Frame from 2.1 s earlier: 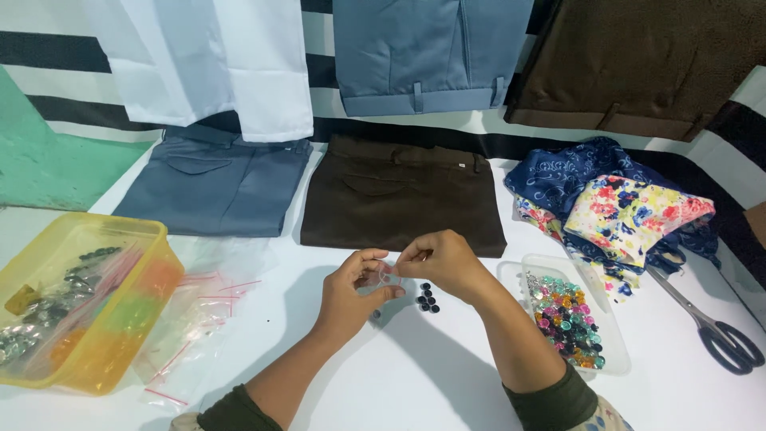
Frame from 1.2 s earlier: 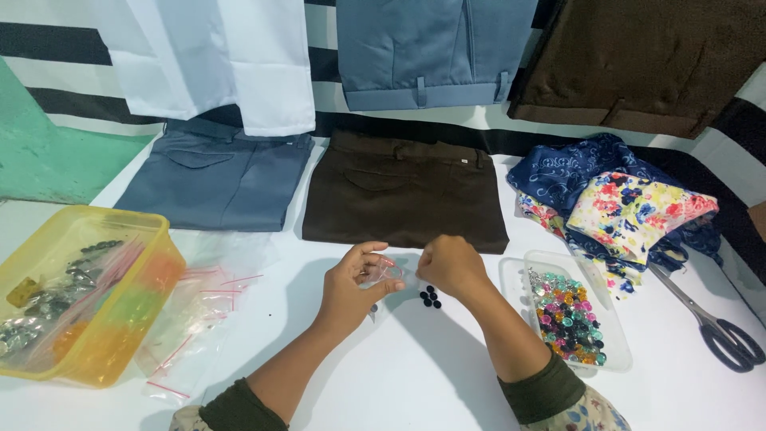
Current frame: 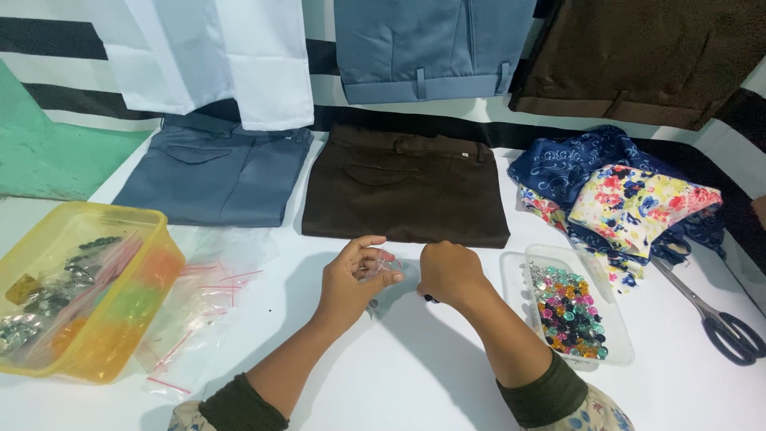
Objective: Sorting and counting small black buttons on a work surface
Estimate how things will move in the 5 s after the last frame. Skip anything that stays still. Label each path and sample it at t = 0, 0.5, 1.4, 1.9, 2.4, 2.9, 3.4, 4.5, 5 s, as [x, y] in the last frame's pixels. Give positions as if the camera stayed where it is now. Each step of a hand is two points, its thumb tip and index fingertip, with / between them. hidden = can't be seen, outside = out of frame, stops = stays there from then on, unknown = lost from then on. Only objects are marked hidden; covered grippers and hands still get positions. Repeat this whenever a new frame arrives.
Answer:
right hand: [427, 282]/[432, 278] [422, 265]/[424, 260] [430, 254]/[433, 256] [433, 276]/[438, 271] [409, 252]/[403, 245] [430, 284]/[424, 281] [433, 300]/[429, 291] [435, 288]/[434, 277] [414, 254]/[415, 248]

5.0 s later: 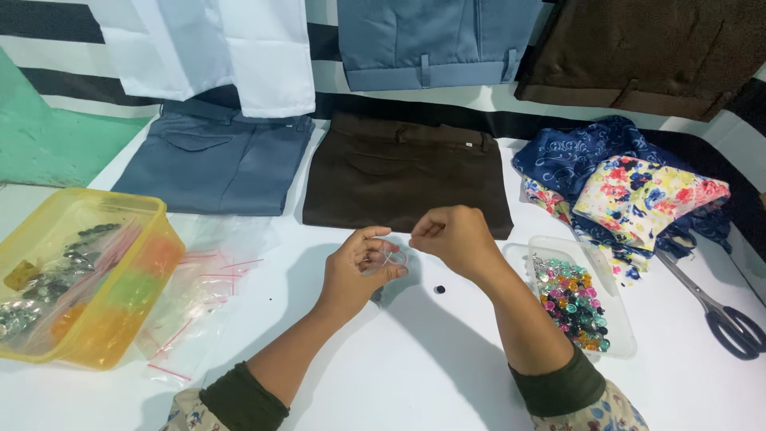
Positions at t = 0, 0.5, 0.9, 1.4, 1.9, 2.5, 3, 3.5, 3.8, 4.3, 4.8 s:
small clear zip bag: [385, 266] [383, 265] [382, 265] [383, 265] [386, 265] [381, 252] [313, 301] [24, 258] [48, 243] [70, 241] [44, 250]
small black button: [440, 290] [440, 290] [422, 270] [395, 242] hidden hidden hidden hidden hidden hidden hidden
left hand: [407, 272]/[389, 235] [406, 271]/[387, 235] [404, 268]/[385, 232] [405, 269]/[385, 230] [407, 275]/[387, 226] [397, 271]/[393, 255] [335, 329]/[328, 305] [35, 256]/[29, 236] [33, 227]/[32, 229] [49, 258]/[48, 261] [171, 242]/[173, 231]
right hand: [415, 246]/[416, 239] [431, 260]/[429, 256] [446, 293]/[443, 282] [401, 247]/[398, 235] [400, 260]/[399, 255] [401, 242]/[400, 213] [335, 275]/[326, 260] [107, 242]/[81, 248] [98, 233]/[98, 243] [131, 243]/[133, 244] [259, 273]/[242, 258]

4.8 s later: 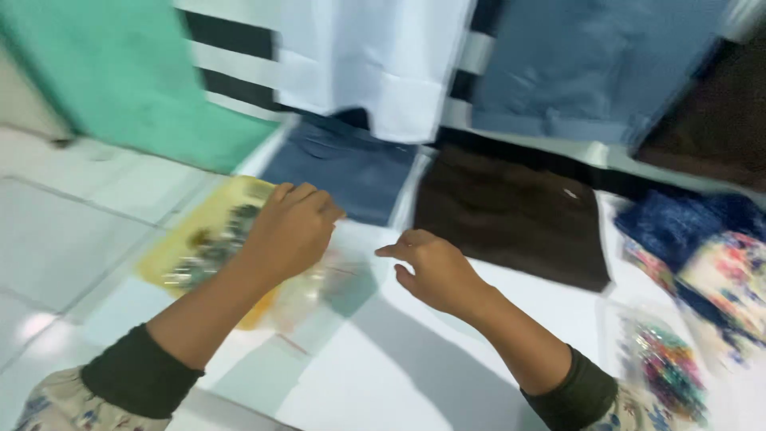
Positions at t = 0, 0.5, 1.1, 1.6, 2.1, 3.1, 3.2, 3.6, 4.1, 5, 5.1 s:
small black button: hidden hidden hidden hidden hidden [600, 321] [554, 314] [507, 302] stops
small black button: hidden hidden hidden hidden hidden [658, 323] [612, 324] [530, 311] [519, 307] stops
left hand: [329, 229]/[331, 220] [579, 328]/[582, 322] [654, 378]/[649, 366] [653, 362]/[654, 358] [653, 365]/[652, 358] [605, 324]/[607, 317] [558, 319]/[560, 312] [513, 306]/[511, 303] [516, 312]/[517, 303] [635, 348]/[647, 340] [646, 351]/[652, 345]
right hand: [398, 270]/[382, 254] [666, 327]/[651, 311] [673, 390]/[667, 373] [678, 370]/[667, 358] [682, 366]/[670, 355] [662, 332]/[672, 321] [616, 333]/[624, 319] [536, 320]/[539, 311] [525, 317]/[527, 307] [681, 340]/[677, 325] [677, 352]/[671, 336]

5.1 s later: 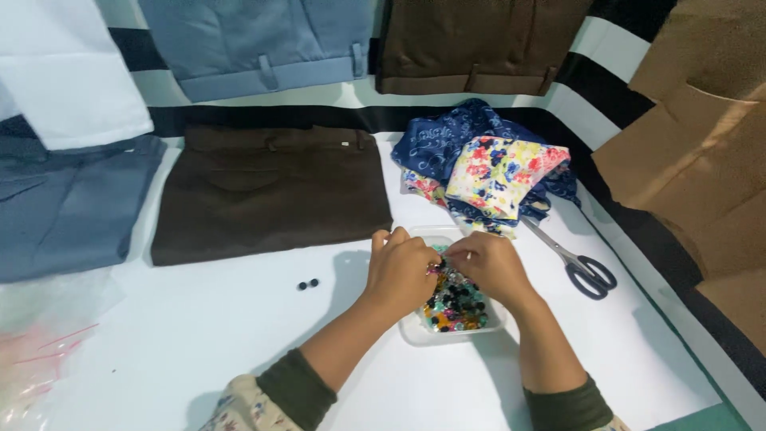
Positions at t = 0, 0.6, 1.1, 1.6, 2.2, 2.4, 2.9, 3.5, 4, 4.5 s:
small black button: hidden hidden hidden hidden hidden hidden hidden [340, 285] [304, 296] [305, 295]
small black button: hidden hidden hidden hidden hidden hidden hidden [366, 284] [324, 289] [320, 290]
left hand: [431, 274]/[434, 266] [432, 268]/[434, 265] [431, 264]/[435, 263] [432, 264]/[436, 263] [434, 267]/[438, 263] [435, 267]/[438, 264] [436, 265]/[439, 260] [336, 291]/[342, 280] [305, 301]/[305, 293] [305, 300]/[306, 287]
right hand: [456, 262]/[449, 249] [448, 272]/[444, 255] [451, 271]/[446, 254] [452, 267]/[451, 259] [456, 252]/[456, 245] [460, 251]/[455, 245] [453, 256]/[453, 249] [367, 285]/[362, 277] [323, 294]/[325, 285] [324, 296]/[325, 287]

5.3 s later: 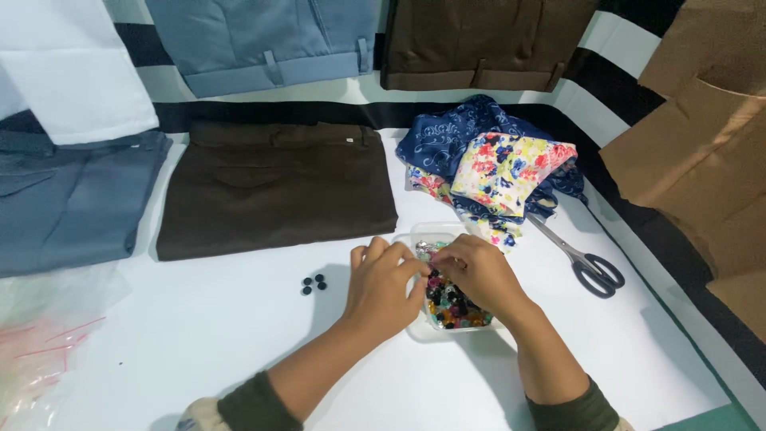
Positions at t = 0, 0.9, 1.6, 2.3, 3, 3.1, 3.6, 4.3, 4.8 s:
small black button: hidden hidden [438, 239] [323, 296] stops
left hand: [421, 283]/[421, 276] [420, 271]/[422, 268] [415, 260]/[412, 256] [304, 304]/[303, 304] [296, 293]/[293, 302] [295, 292]/[289, 297] [410, 299]/[412, 304] [434, 283]/[434, 280] [434, 281]/[434, 287]
right hand: [442, 264]/[435, 257] [440, 274]/[437, 267] [441, 246]/[442, 237] [331, 297]/[330, 292] [330, 294]/[332, 295] [332, 295]/[334, 295] [427, 232]/[430, 232] [467, 291]/[460, 285] [465, 289]/[456, 284]

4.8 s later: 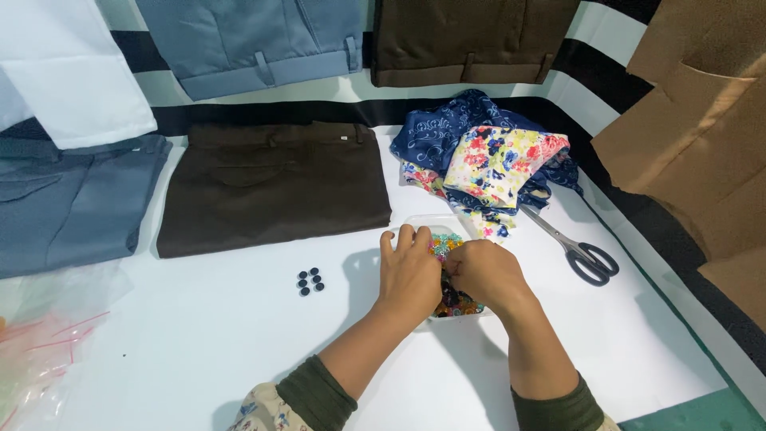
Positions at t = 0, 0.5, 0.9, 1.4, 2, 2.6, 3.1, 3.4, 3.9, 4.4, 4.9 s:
small black button: hidden hidden hidden hidden hidden hidden hidden hidden [408, 265] [303, 300] [313, 305]
small black button: hidden hidden hidden hidden hidden hidden hidden [451, 247] [446, 229] [335, 299] [327, 297]
left hand: [429, 275]/[429, 281] [425, 276]/[426, 280] [427, 276]/[428, 277] [425, 271]/[428, 268] [434, 287]/[438, 284] [433, 286]/[438, 281] [432, 286]/[435, 283] [437, 280]/[442, 276] [410, 273]/[412, 261] [303, 304]/[302, 293] [314, 308]/[315, 300]
right hand: [460, 282]/[450, 277] [464, 269]/[453, 267] [458, 274]/[446, 271] [455, 268]/[451, 265] [456, 268]/[454, 260] [458, 259]/[456, 250] [453, 260]/[454, 251] [454, 256]/[454, 245] [447, 236]/[448, 227] [334, 304]/[337, 293] [326, 300]/[329, 292]

